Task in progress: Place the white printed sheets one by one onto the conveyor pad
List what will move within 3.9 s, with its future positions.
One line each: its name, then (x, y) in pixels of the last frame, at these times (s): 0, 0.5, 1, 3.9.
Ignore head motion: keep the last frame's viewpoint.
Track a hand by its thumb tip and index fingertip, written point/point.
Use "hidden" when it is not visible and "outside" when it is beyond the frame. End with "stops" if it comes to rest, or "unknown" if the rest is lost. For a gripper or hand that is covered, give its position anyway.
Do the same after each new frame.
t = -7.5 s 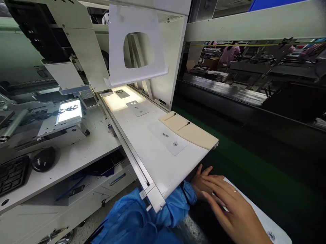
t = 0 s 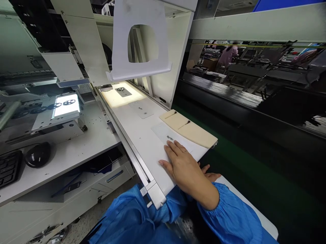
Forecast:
white printed sheet: (170, 138) (167, 135) (171, 131) (171, 131)
right hand: (159, 160)/(164, 146) (160, 157)/(165, 144) (215, 186)/(209, 176) (263, 208)/(255, 205)

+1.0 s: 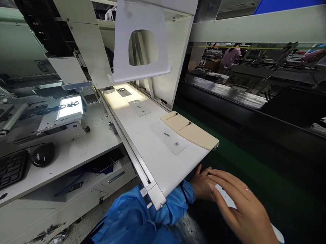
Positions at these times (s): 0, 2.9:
right hand: (215, 188)/(209, 178) (266, 212)/(259, 209)

